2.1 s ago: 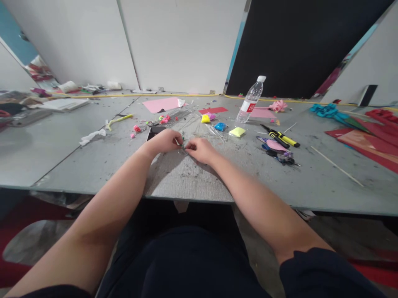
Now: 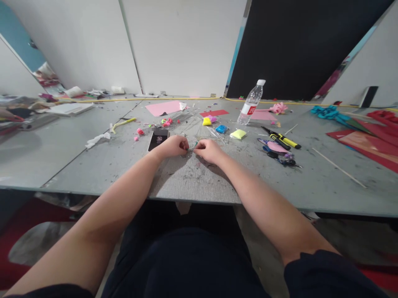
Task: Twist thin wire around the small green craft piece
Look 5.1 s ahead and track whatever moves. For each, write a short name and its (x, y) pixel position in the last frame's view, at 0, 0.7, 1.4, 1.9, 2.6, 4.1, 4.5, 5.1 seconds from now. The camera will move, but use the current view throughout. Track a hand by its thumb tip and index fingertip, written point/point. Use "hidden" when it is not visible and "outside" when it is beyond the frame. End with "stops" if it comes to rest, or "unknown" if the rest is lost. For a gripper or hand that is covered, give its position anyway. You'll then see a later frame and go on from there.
small green craft piece with wire: (191, 152) (191, 147) (193, 139) (196, 137) stops
left hand: (184, 153)/(187, 151) (187, 146)/(186, 144) (194, 141)/(189, 139) (195, 140)/(192, 138) (196, 140)/(194, 137) (198, 143)/(197, 139) (198, 145)/(196, 141) (197, 141)/(197, 139)
right hand: (194, 151)/(196, 152) (192, 148)/(195, 150) (193, 142)/(196, 144) (194, 137)/(198, 138) (195, 136)/(200, 135) stops

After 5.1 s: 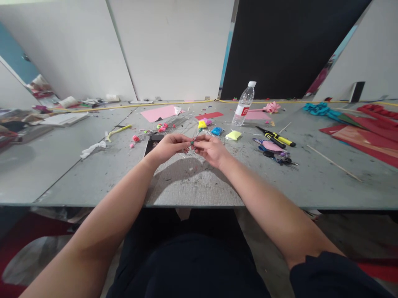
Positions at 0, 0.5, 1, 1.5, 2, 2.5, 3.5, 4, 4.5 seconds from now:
small green craft piece with wire: (192, 142) (193, 143) (193, 143) (193, 143) (193, 145) (194, 143) (192, 148) (191, 152) (191, 151)
left hand: (193, 146)/(193, 144) (193, 145)/(193, 144) (192, 145)/(194, 143) (194, 147)/(194, 144) (193, 147)/(192, 145) (192, 148)/(192, 145) (190, 156)/(187, 150) (189, 156)/(186, 152) (169, 150)/(176, 148)
right hand: (191, 143)/(196, 139) (190, 144)/(195, 140) (193, 142)/(197, 140) (191, 144)/(196, 141) (191, 146)/(194, 143) (191, 147)/(193, 143) (195, 153)/(194, 152) (203, 155)/(200, 154) (201, 155)/(199, 154)

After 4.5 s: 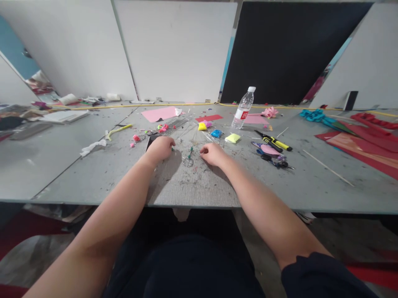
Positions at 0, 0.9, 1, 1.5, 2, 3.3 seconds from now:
left hand: (170, 150)/(176, 149) (173, 138)/(175, 141) (175, 137)/(174, 143) (180, 140)/(179, 146) (179, 140)/(184, 141) (155, 151)/(150, 150)
right hand: (201, 156)/(198, 155) (192, 156)/(197, 158) (188, 161)/(196, 160) (191, 163)/(195, 157) (190, 163)/(195, 161) (195, 147)/(197, 151)

